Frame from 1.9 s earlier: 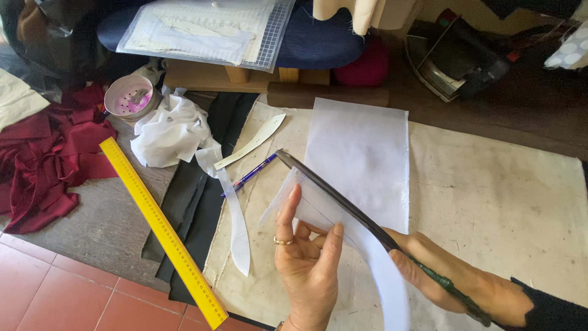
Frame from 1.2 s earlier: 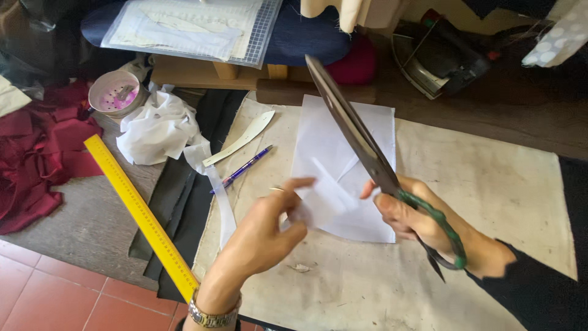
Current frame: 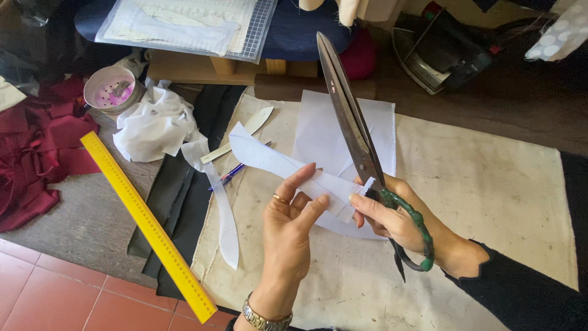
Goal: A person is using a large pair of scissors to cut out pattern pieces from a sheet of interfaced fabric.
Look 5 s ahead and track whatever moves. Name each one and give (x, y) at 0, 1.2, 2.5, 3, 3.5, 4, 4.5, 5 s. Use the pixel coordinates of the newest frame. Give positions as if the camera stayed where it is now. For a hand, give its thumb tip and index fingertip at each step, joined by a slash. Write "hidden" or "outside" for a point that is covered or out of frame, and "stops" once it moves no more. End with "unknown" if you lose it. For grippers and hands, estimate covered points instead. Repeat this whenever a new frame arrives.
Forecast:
large green-handled scissors: (369, 170) (387, 243) (375, 233) stops
curved white interfacing piece: (296, 172) (204, 162) (252, 164) (251, 164) (250, 165) (249, 163) (243, 162) (243, 161)
left hand: (326, 197)/(314, 167) (268, 178)/(233, 149) (310, 201)/(256, 149) stops
right hand: (351, 196)/(354, 208) (423, 274)/(382, 241) (395, 265)/(364, 255) (392, 263)/(367, 258) (393, 265)/(374, 258) (393, 262)/(367, 255) (393, 261)/(378, 260) (391, 259)/(390, 263)

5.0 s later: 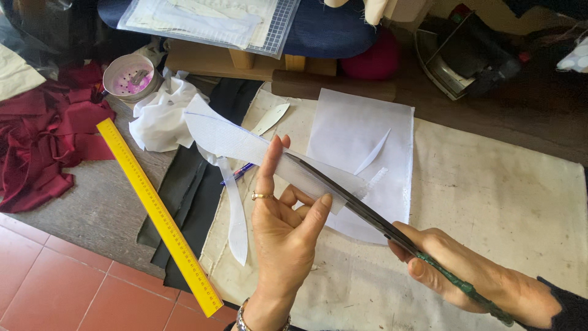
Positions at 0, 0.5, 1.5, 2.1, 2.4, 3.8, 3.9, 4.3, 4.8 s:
curved white interfacing piece: (265, 154) (265, 155) (266, 154) (267, 155) (284, 159) (287, 165) stops
left hand: (329, 198)/(276, 142) (331, 200)/(276, 142) (331, 199)/(278, 143) (334, 200)/(280, 144) (294, 177)/(257, 145) (316, 189)/(270, 148) stops
right hand: (411, 265)/(406, 269) (412, 265)/(406, 270) (403, 259)/(415, 267) (400, 257)/(418, 267) (402, 256)/(415, 265) (404, 257)/(408, 263) (401, 256)/(408, 263) stops

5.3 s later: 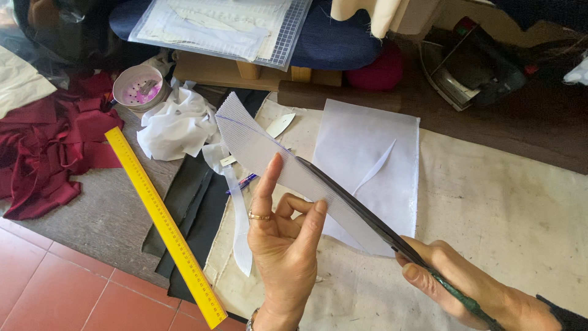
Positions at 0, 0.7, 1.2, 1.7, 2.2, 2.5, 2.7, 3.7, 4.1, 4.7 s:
large green-handled scissors: (397, 243) (394, 235) (394, 235) (394, 236) (393, 234) (393, 234) (393, 234) (392, 233) stops
curved white interfacing piece: (295, 178) (322, 188) (322, 188) (321, 188) (322, 187) (323, 188) (324, 189) (342, 209) (344, 211) (349, 219)
left hand: (323, 204)/(276, 162) (348, 220)/(296, 169) (350, 220)/(296, 169) (350, 220)/(294, 169) (350, 221)/(294, 171) (351, 220)/(297, 171) (311, 192)/(276, 160) (324, 202)/(293, 167) (325, 204)/(295, 169) (329, 208)/(299, 171)
right hand: (407, 269)/(417, 278) (408, 266)/(402, 273) (404, 263)/(409, 270) (408, 263)/(381, 271) (402, 261)/(412, 270) (402, 261)/(408, 269) (402, 261)/(410, 270) (405, 262)/(407, 271) (403, 261)/(408, 268) (416, 265)/(395, 266)

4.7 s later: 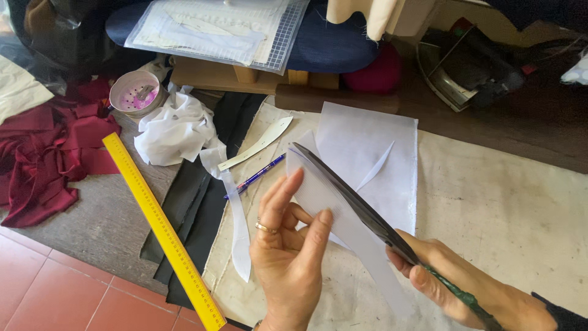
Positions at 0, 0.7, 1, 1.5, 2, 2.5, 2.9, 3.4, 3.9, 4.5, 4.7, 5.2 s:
curved white interfacing piece: (347, 225) (357, 232) (357, 234) (357, 236) (361, 239) (360, 239) (358, 241) (357, 243) stops
left hand: (327, 215)/(296, 178) (339, 223)/(308, 185) (340, 223)/(311, 184) (339, 224)/(310, 184) (348, 230)/(321, 188) (346, 230)/(324, 190) (346, 231)/(324, 190) (345, 234)/(320, 187) (346, 236)/(321, 189) stops
right hand: (417, 271)/(395, 271) (409, 266)/(400, 272) (409, 266)/(406, 274) (407, 265)/(406, 271) (415, 268)/(392, 265) (412, 264)/(405, 268) (411, 265)/(410, 269) (416, 268)/(406, 269) (411, 264)/(409, 268) (416, 269)/(401, 269) (415, 268)/(402, 270) (418, 273)/(390, 269)

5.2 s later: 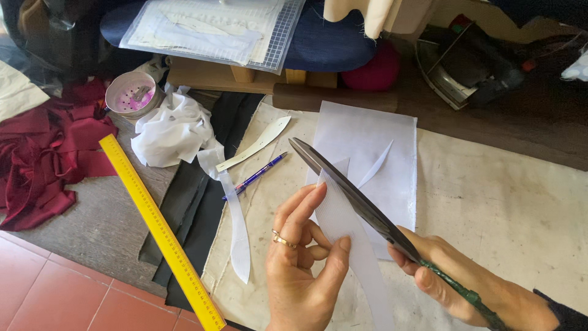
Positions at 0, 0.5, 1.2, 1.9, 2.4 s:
large green-handled scissors: (390, 233) (389, 232) (389, 232) (389, 231) (400, 207)
right hand: (419, 274)/(391, 269) (416, 275)/(398, 271) (416, 270)/(401, 271) (411, 266)/(405, 270) (401, 229)/(420, 241)

